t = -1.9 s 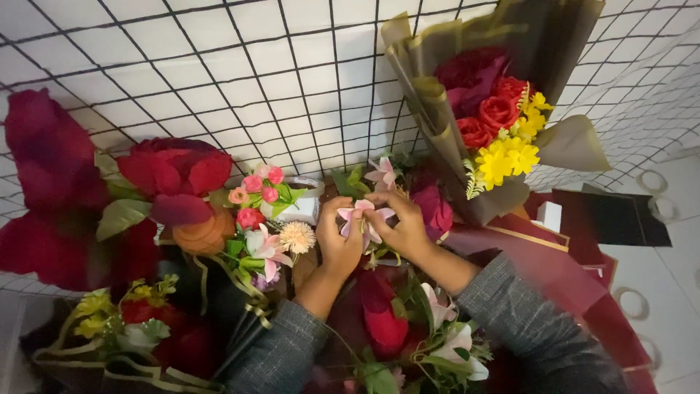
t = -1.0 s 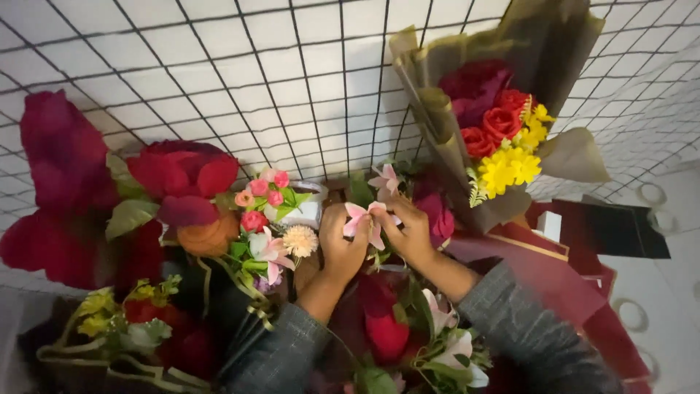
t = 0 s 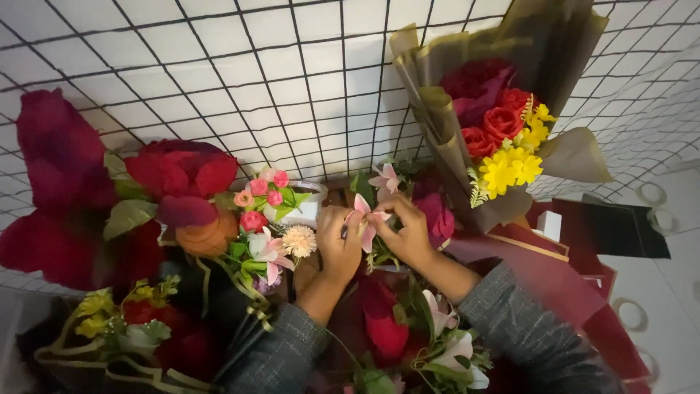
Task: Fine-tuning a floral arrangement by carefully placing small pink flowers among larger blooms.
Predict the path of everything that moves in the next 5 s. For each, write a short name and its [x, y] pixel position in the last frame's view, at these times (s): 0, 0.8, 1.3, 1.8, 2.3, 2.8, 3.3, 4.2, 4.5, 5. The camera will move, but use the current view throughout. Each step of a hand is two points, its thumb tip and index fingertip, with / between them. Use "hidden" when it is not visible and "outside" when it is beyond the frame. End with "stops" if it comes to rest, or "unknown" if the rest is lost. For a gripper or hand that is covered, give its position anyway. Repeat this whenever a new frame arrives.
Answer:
pink artificial lily with leafy stem: [366, 218] [366, 218] [358, 209] [359, 208] [362, 199] [364, 205] [364, 227] [366, 228] [371, 229] [360, 225]
left hand: [361, 210]/[358, 220] [364, 214]/[349, 208] [347, 206]/[344, 218] [343, 206]/[349, 207] [348, 210]/[345, 201] [353, 217]/[340, 201] [350, 217]/[351, 203] [364, 211]/[357, 228] [375, 223]/[367, 227] [356, 208]/[358, 220]
right hand: [368, 215]/[377, 213] [380, 209]/[385, 217] [373, 212]/[377, 197] [383, 209]/[380, 196] [377, 226]/[384, 207] [379, 205]/[381, 204] [382, 209]/[380, 221] [370, 217]/[383, 199] [377, 208]/[389, 194] [369, 229]/[367, 228]

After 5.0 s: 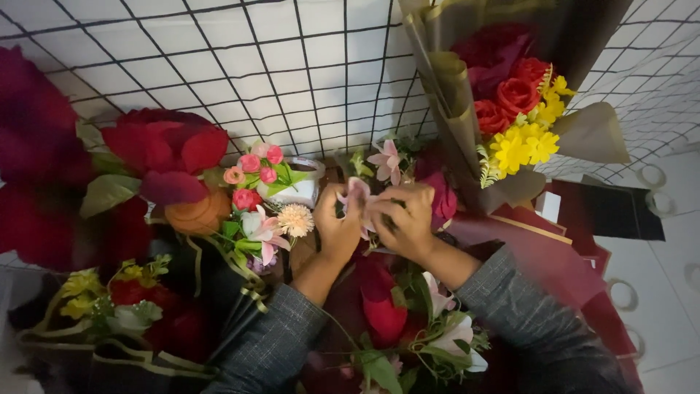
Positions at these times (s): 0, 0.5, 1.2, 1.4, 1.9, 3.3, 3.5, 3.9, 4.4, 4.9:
left hand: [356, 187]/[358, 199] [354, 186]/[352, 197] [359, 187]/[356, 195] [360, 187]/[356, 198] [354, 191]/[357, 202] [359, 196]/[351, 182] [357, 193]/[350, 183] [370, 199]/[357, 179] [363, 195]/[356, 183] [358, 195]/[351, 182]
right hand: [369, 209]/[368, 208] [365, 201]/[378, 187] [376, 197]/[388, 173] [373, 198]/[379, 183] [368, 202]/[380, 179] [382, 190]/[375, 191] [374, 198]/[365, 194] [383, 188]/[382, 184] [371, 195]/[384, 175] [366, 199]/[381, 175]

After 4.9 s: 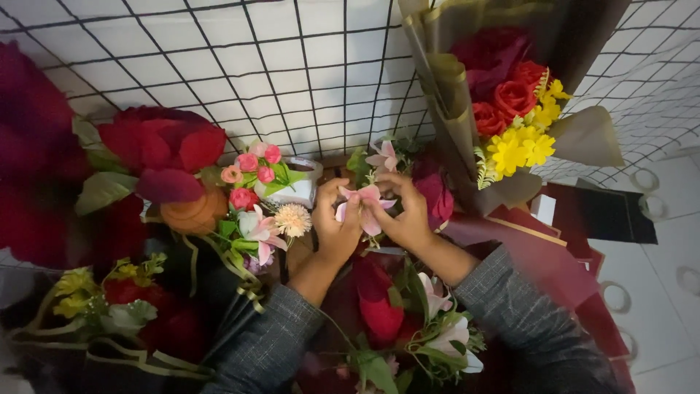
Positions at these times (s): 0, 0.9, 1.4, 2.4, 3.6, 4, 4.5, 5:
left hand: [356, 195]/[349, 182] [368, 204]/[359, 186] [357, 200]/[350, 184] [354, 190]/[345, 193] [362, 192]/[351, 180] [373, 203]/[355, 184] [359, 191]/[349, 180] [365, 202]/[351, 182]
right hand: [363, 199]/[379, 176] [378, 191]/[381, 179] [366, 204]/[379, 176] [364, 208]/[371, 174] [364, 202]/[371, 177] [382, 185]/[383, 169] [363, 205]/[374, 175] [371, 192]/[379, 170]

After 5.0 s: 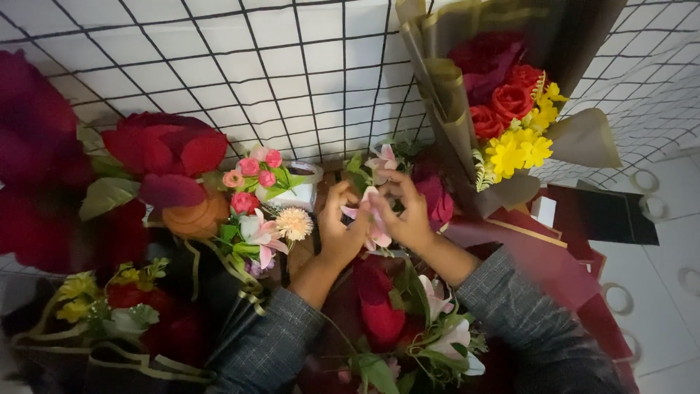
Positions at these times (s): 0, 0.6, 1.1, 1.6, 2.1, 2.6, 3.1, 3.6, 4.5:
left hand: [365, 205]/[350, 185] [367, 209]/[356, 185] [354, 197]/[348, 183] [373, 212]/[363, 189] [369, 209]/[357, 185] [358, 198]/[345, 187] [372, 209]/[358, 187] [353, 198]/[342, 190] [353, 194]/[344, 181]
right hand: [371, 195]/[378, 172] [369, 199]/[375, 177] [361, 208]/[369, 178] [375, 191]/[376, 172] [371, 198]/[376, 177] [366, 212]/[364, 179] [374, 192]/[380, 175] [368, 215]/[368, 181] [362, 212]/[366, 181]

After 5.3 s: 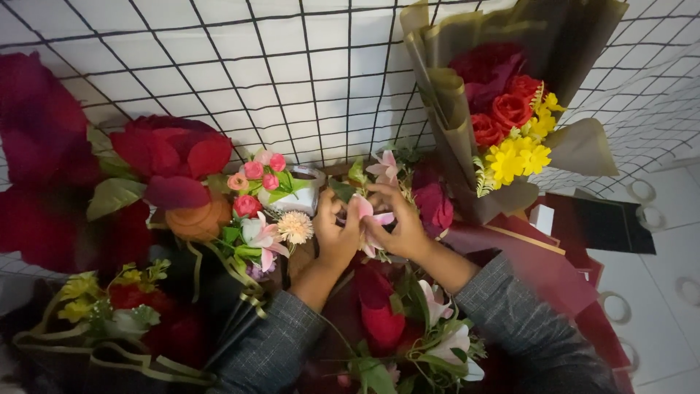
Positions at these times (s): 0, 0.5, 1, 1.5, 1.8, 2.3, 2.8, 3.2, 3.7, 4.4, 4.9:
pink artificial lily with leafy stem: [366, 220] [373, 221] [365, 219] [373, 221] [363, 217] [372, 220] [366, 216] [368, 217] [370, 214] [373, 217] [360, 204]
left hand: [356, 200]/[342, 187] [368, 214]/[352, 189] [350, 200]/[338, 186] [369, 212]/[353, 188] [354, 200]/[345, 184] [373, 214]/[350, 190] [348, 199]/[338, 187] [363, 206]/[350, 187] [364, 207]/[349, 188] [372, 214]/[359, 191] [357, 203]/[347, 191]
right hand: [365, 217]/[368, 185] [373, 200]/[382, 183] [362, 216]/[370, 183] [376, 197]/[381, 180] [363, 213]/[374, 181] [374, 199]/[380, 182] [366, 206]/[371, 189] [381, 197]/[378, 186] [380, 195]/[381, 182] [384, 196]/[388, 180] [368, 224]/[379, 180]

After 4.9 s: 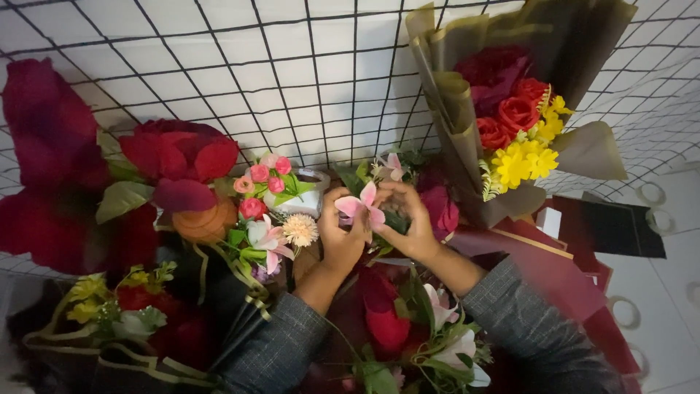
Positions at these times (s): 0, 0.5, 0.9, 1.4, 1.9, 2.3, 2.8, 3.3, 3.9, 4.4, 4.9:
pink artificial lily with leafy stem: [364, 207] [368, 209] [369, 210] [372, 213] [368, 210] [367, 213] [368, 209] [371, 210] [373, 212] stops
left hand: [362, 205]/[351, 194] [363, 208]/[355, 196] [368, 212]/[359, 194] [377, 217]/[369, 198] [370, 210]/[363, 200] [373, 216]/[366, 211] [373, 207]/[363, 207] [374, 207]/[367, 221] [377, 211]/[371, 224] stops
right hand: [372, 227]/[384, 183] [371, 213]/[384, 190] [386, 198]/[387, 187] [387, 198]/[392, 187] [376, 205]/[390, 183] [381, 201]/[388, 186] [380, 203]/[392, 182] [367, 216]/[388, 183] [393, 198]/[395, 182] [391, 198]/[395, 184] [381, 203]/[390, 186]

